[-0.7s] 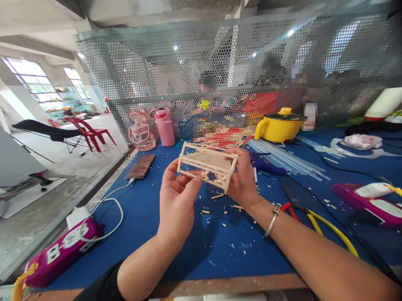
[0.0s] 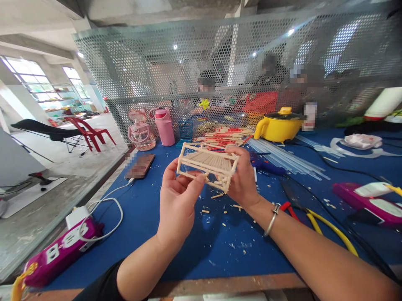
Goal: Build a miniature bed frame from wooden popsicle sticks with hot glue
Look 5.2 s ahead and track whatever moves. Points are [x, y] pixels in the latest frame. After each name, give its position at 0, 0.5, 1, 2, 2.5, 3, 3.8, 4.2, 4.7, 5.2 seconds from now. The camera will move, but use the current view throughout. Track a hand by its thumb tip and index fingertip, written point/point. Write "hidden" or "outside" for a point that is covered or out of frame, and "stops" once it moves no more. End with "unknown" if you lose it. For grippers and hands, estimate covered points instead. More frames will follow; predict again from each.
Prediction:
miniature wooden stick bed frame: [207, 165] [207, 164] [207, 166] [207, 165] [216, 172] [223, 199] [216, 224] stops
left hand: [204, 173]/[188, 158] [205, 175]/[188, 158] [202, 175]/[189, 159] [194, 175]/[182, 159] [151, 146]/[151, 151] [168, 153]/[169, 154] [194, 183]/[187, 163] [193, 184]/[188, 162] [194, 186]/[190, 164] [192, 188]/[191, 166]
right hand: [216, 168]/[227, 150] [216, 167]/[226, 150] [216, 168]/[225, 152] [218, 168]/[224, 151] [214, 154]/[214, 160] [210, 163]/[210, 187] [205, 187]/[204, 208] [206, 187]/[205, 203] [206, 188]/[217, 200] [206, 190]/[221, 203]

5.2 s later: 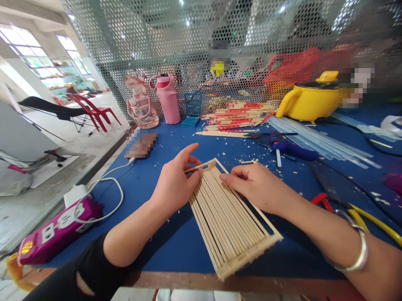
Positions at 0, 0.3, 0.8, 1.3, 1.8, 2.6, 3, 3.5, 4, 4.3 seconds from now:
miniature wooden stick bed frame: [231, 217] [230, 218] [230, 216] [229, 215] [229, 216] [211, 137] [214, 137] [213, 136] [234, 159] [243, 172]
scissors with red and yellow handles: [339, 202] [339, 202] [339, 202] [339, 202] [339, 202] [339, 202] [339, 202] [339, 202] [338, 203] [354, 221]
left hand: [200, 171]/[199, 145] [201, 169]/[197, 145] [191, 169]/[191, 141] [203, 170]/[200, 143] [202, 168]/[192, 134] [205, 134]/[226, 146] [209, 141]/[227, 145] [210, 139]/[229, 142] [223, 159]/[250, 172] [226, 172]/[260, 183]
right hand: [218, 175]/[235, 191] [218, 175]/[235, 191] [220, 173]/[239, 193] [221, 174]/[239, 192] [222, 173]/[240, 192] [233, 151]/[225, 154] [233, 155]/[229, 161] [233, 163]/[233, 152] [327, 218]/[330, 206] [356, 232]/[359, 204]

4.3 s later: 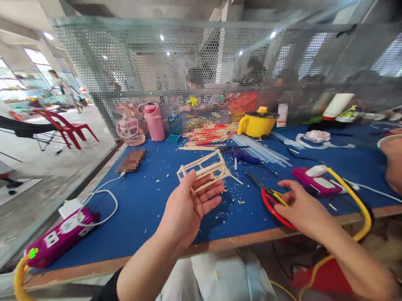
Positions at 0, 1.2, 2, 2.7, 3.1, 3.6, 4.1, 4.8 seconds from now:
miniature wooden stick bed frame: [204, 170] [202, 171] [170, 160] [195, 183] [195, 181] [189, 161] [195, 165] [192, 172]
scissors with red and yellow handles: [271, 196] [269, 200] [241, 175] [241, 175] [251, 183] [261, 172] [210, 150] [198, 136]
left hand: [195, 170]/[213, 175] [199, 151]/[206, 156] [160, 140]/[165, 141] [188, 160]/[193, 175] [194, 168]/[197, 177] [188, 164]/[191, 164] [191, 169]/[192, 166] [186, 152]/[195, 162]
right hand: [273, 202]/[275, 187] [252, 201]/[252, 182] [201, 214]/[199, 216] [232, 176]/[233, 180] [255, 193]/[255, 182] [261, 190]/[261, 173] [231, 172]/[219, 154] [212, 167]/[207, 153]

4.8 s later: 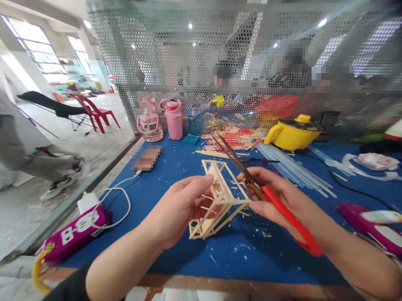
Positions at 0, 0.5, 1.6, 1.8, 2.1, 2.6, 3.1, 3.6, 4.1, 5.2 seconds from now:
miniature wooden stick bed frame: [218, 201] [207, 195] [211, 191] [208, 194] [209, 180] [203, 180] [205, 191] [210, 208] [211, 214] [228, 197]
scissors with red and yellow handles: [261, 191] [244, 186] [242, 188] [252, 198] [271, 205] [232, 194] [264, 193] [307, 232] [304, 228] [304, 228]
left hand: [214, 177]/[223, 188] [209, 176]/[203, 195] [205, 195]/[199, 179] [206, 192]/[206, 184] [208, 194]/[202, 179] [201, 190]/[198, 179] [200, 194]/[196, 187] [205, 234]/[203, 229] [201, 251]/[205, 250] [197, 254]/[175, 214]
right hand: [245, 198]/[238, 177] [228, 210]/[223, 186] [231, 211]/[223, 185] [244, 213]/[233, 190] [252, 215]/[252, 192] [241, 196]/[223, 179] [256, 197]/[249, 178] [304, 235]/[306, 225] [228, 256]/[222, 241] [241, 261]/[229, 245]

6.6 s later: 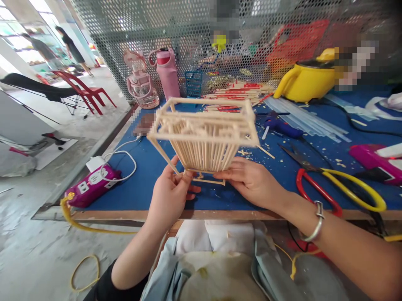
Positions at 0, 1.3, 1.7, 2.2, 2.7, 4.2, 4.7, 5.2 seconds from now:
miniature wooden stick bed frame: [204, 139] [192, 143] stops
short wooden stick piece: hidden hidden hidden hidden hidden hidden [241, 179] [237, 188]
left hand: [196, 170]/[189, 161] [184, 160]/[182, 159] [194, 185]/[202, 181] [222, 187]/[228, 190] [229, 193]/[229, 190] unknown
right hand: [227, 174]/[212, 179] [214, 155]/[211, 143] [264, 146]/[260, 149] [232, 182]/[231, 195] [231, 179]/[242, 192] [245, 141]/[244, 147] [248, 178]/[248, 184] [252, 188]/[241, 187]

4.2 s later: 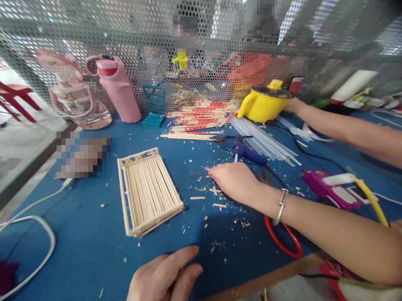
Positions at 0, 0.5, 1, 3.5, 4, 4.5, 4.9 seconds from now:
scissors with red and yellow handles: [276, 205] [276, 205] [276, 205] [256, 278] [252, 270] [248, 279] [245, 271]
short wooden stick piece: hidden [214, 242] [210, 265] [216, 242] stops
right hand: [215, 174]/[215, 180] [221, 240]/[223, 248] [227, 265]/[215, 260] [241, 296]/outside outside outside outside

